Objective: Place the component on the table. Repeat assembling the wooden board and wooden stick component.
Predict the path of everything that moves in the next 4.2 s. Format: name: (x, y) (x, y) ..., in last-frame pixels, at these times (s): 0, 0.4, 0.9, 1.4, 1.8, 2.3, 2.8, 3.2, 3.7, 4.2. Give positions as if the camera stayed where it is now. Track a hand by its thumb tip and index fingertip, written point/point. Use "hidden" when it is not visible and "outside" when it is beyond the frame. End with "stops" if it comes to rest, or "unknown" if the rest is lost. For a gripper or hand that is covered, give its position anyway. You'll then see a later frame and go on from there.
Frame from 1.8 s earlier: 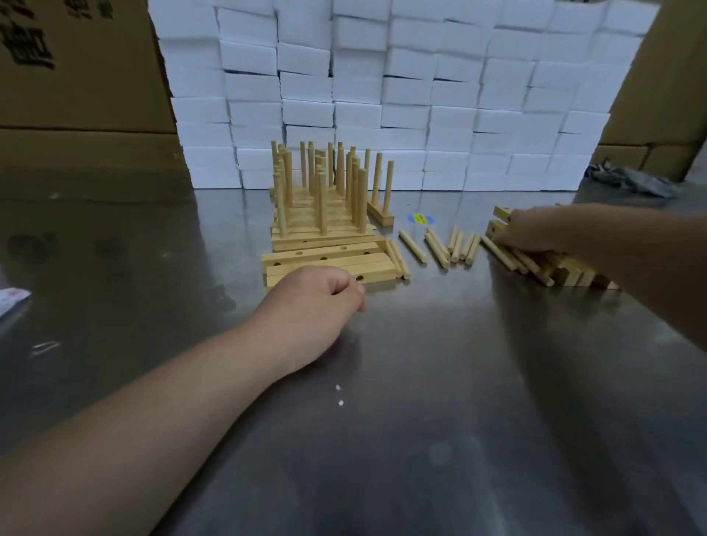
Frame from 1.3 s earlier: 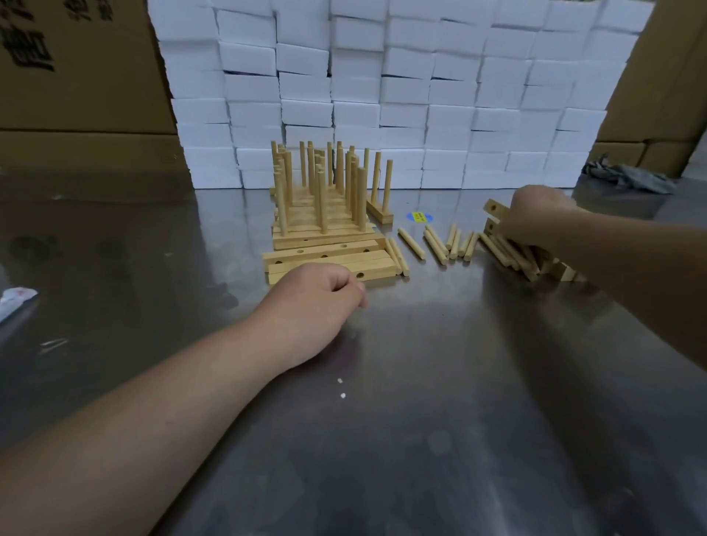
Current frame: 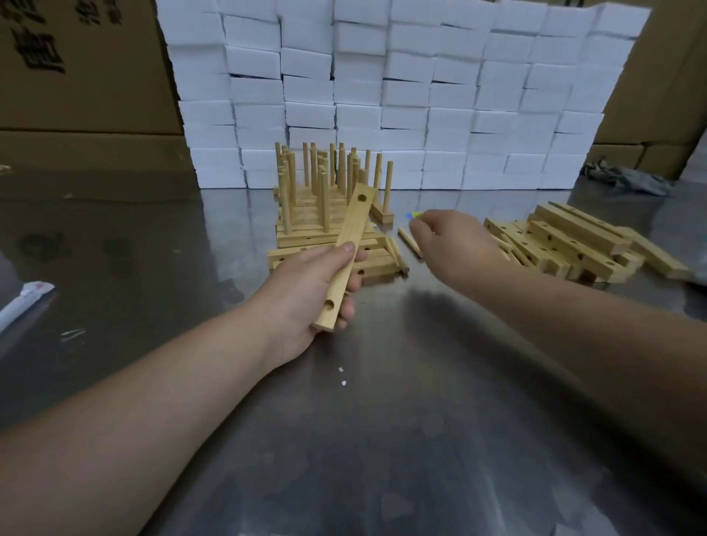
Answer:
wooden bar with holes: (346, 256) (348, 263) (346, 264) (346, 266) (352, 256) (365, 254) (361, 241) (343, 248) (342, 254) (348, 256)
wooden dowel: hidden hidden (448, 238) (391, 278) (386, 308) (388, 308) (373, 299) (382, 281) (364, 262) (378, 290)
left hand: (353, 241)/(372, 255) (345, 245)/(375, 262) (345, 248)/(371, 260) (347, 248)/(364, 261) (346, 238)/(365, 244) (352, 256)/(378, 235) (354, 236)/(376, 214) (338, 243)/(355, 229) (342, 254)/(362, 255) (338, 253)/(358, 247)
right hand: (414, 220)/(415, 245) (449, 244)/(455, 255) (476, 191)/(468, 199) (414, 271)/(416, 265) (374, 311)/(376, 316) (367, 315)/(349, 297) (366, 279)/(356, 301) (440, 205)/(388, 264) (418, 261)/(415, 278) (467, 235)/(442, 211)

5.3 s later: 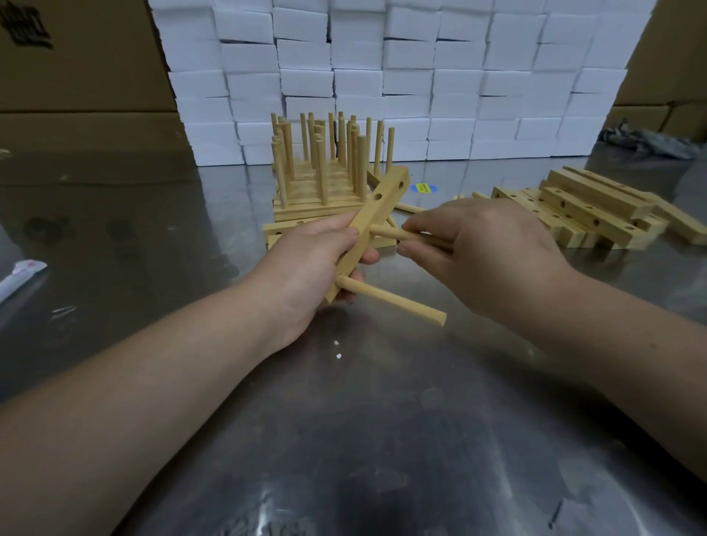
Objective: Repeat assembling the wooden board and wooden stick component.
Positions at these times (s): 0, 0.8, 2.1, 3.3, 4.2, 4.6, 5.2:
wooden bar with holes: (366, 230) (362, 218) (344, 227) (355, 233) (356, 226) (360, 225) (333, 257)
wooden dowel: (391, 300) (393, 289) (366, 273) (365, 294) (371, 298) (370, 313) (369, 335)
wooden dowel: (411, 236) (413, 229) (395, 220) (405, 240) (409, 242) (412, 258) (408, 260)
wooden dowel: hidden hidden (437, 202) (433, 200) (428, 207) (434, 205) (416, 217)
left hand: (357, 225)/(388, 209) (349, 215)/(377, 205) (335, 223)/(359, 201) (347, 221)/(369, 214) (360, 214)/(381, 218) (362, 222)/(384, 211) (356, 219)/(374, 212)
right hand: (396, 234)/(404, 235) (425, 172)/(400, 231) (475, 200)/(463, 225) (459, 192)/(439, 195) (436, 202)/(430, 209) (452, 191)/(449, 214) (423, 214)/(413, 233)

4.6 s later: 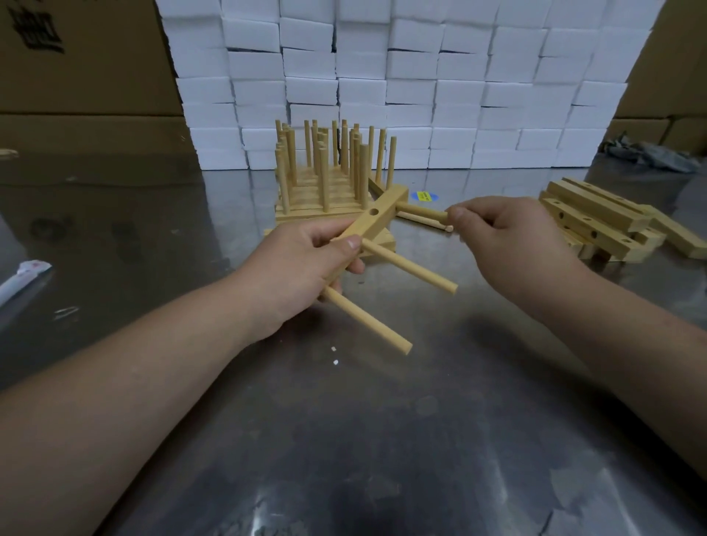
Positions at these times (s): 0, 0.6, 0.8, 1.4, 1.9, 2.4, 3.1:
wooden bar with holes: (360, 233) (333, 264) (335, 275) (335, 285) (333, 283) (338, 290) (340, 300)
wooden dowel: (368, 320) (366, 342) (364, 332) (356, 339) (369, 348) (382, 369) (386, 380)
wooden dowel: (410, 266) (406, 269) (401, 256) (403, 265) (406, 274) (417, 292) (420, 308)
wooden dowel: (433, 214) (415, 226) (410, 236) (444, 222) (423, 234) (429, 244) (423, 250)
left hand: (362, 230)/(384, 221) (356, 227)/(374, 221) (360, 222)/(378, 244) (364, 237)/(387, 223) (365, 231)/(386, 212) (374, 233)/(395, 221) (378, 246)/(397, 223)
right hand: (451, 201)/(448, 224) (422, 224)/(412, 242) (410, 239)/(414, 259) (426, 223)/(428, 220) (432, 222)/(410, 224) (412, 242)/(402, 231) (413, 236)/(413, 257)

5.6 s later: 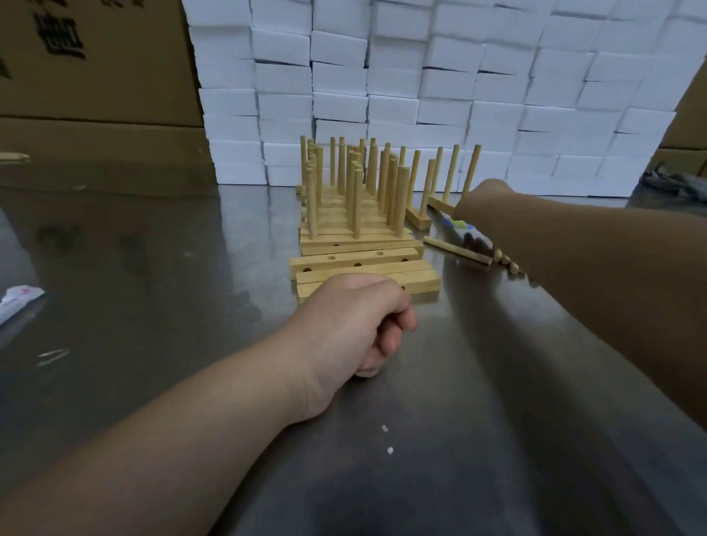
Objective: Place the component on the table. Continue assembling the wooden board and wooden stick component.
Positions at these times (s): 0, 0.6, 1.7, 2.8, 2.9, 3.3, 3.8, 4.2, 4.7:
wooden dowel: (457, 251) (457, 251) (422, 275) (429, 276) (426, 268) (427, 262) (431, 270) (439, 282) (430, 284)
wooden bar with holes: hidden hidden hidden (592, 203) (551, 268) (523, 305) (550, 332) (542, 351) (540, 361)
left hand: (397, 305)/(408, 330) (407, 307)/(422, 339) (440, 290)/(448, 224) (414, 294)/(425, 286) (407, 286)/(429, 258) (402, 267)/(408, 287) (411, 276)/(435, 260) (419, 289)/(441, 257) (429, 289)/(442, 265)

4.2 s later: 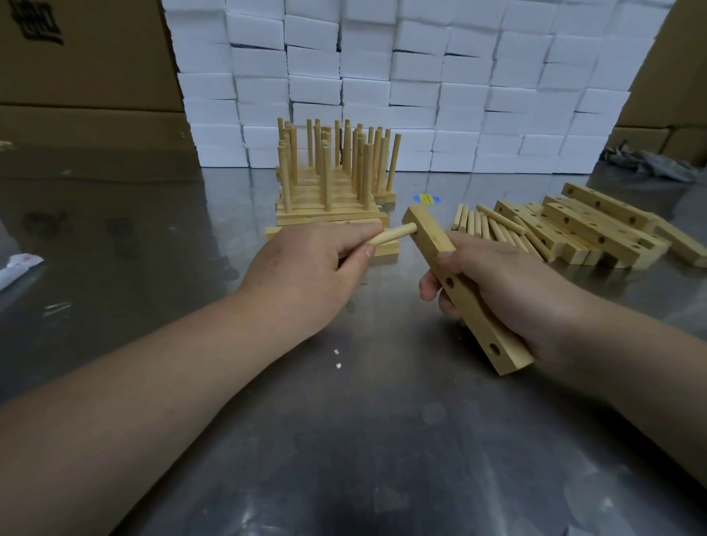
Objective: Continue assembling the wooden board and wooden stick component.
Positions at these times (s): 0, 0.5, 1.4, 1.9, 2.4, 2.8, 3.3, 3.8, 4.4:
wooden dowel: (384, 236) (376, 238) (386, 247) (366, 223) (438, 127) (426, 136) (413, 145) (415, 140) (379, 129)
wooden bar with holes: (465, 288) (460, 295) (466, 310) (442, 283) (439, 252) (385, 230) (376, 230) (373, 226) (340, 216)
left hand: (369, 244)/(389, 217) (376, 243)/(389, 223) (385, 238)/(382, 255) (344, 172)/(369, 191) (436, 279)/(464, 275) (396, 243)/(418, 249) (384, 238)/(408, 247) (380, 233)/(405, 240) (342, 220)/(364, 220)
right hand: (429, 250)/(401, 237) (421, 249)/(390, 219) (419, 260)/(387, 220) (400, 242)/(403, 205) (441, 199)/(432, 189) (512, 215)/(503, 223) (520, 251)/(532, 259) (521, 250)/(539, 263) (552, 173)/(536, 173)

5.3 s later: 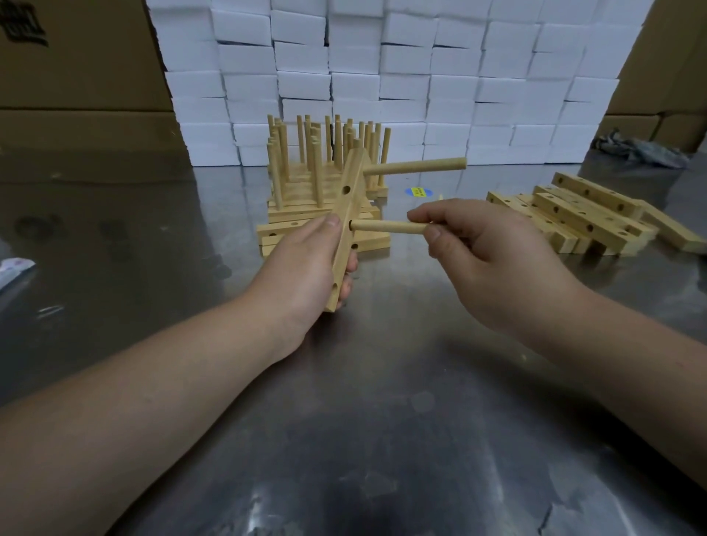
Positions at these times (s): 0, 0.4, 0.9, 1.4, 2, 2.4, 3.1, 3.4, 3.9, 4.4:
wooden dowel: (415, 167) (419, 171) (435, 177) (447, 179) (333, 110) (331, 121) (324, 134) (337, 133) (324, 133) (349, 131)
wooden bar with holes: (345, 228) (348, 230) (356, 226) (363, 215) (321, 215) (347, 224) (332, 235) (333, 233) (320, 230) (318, 215)
wooden dowel: (398, 227) (401, 233) (402, 237) (409, 239) (355, 162) (364, 155) (347, 168) (353, 172) (347, 178) (369, 180)
wooden dowel: hidden hidden hidden hidden hidden (487, 223) (482, 228) (496, 233) (376, 260) (381, 263)
left hand: (334, 212)/(359, 238) (339, 218)/(364, 243) (349, 215)/(381, 236) (362, 209)/(394, 217) (317, 195)/(348, 212) (349, 206)/(390, 222) (331, 208)/(355, 222) (326, 206)/(356, 226) (320, 213)/(342, 218) (320, 198)/(339, 209)
right hand: (420, 224)/(395, 210) (419, 229)/(394, 215) (399, 240)/(394, 238) (410, 221)/(399, 254) (402, 222)/(391, 256) (353, 281)/(348, 253) (485, 232)/(486, 243) (512, 245)/(505, 231) (411, 260)/(388, 260) (390, 268)/(357, 255)

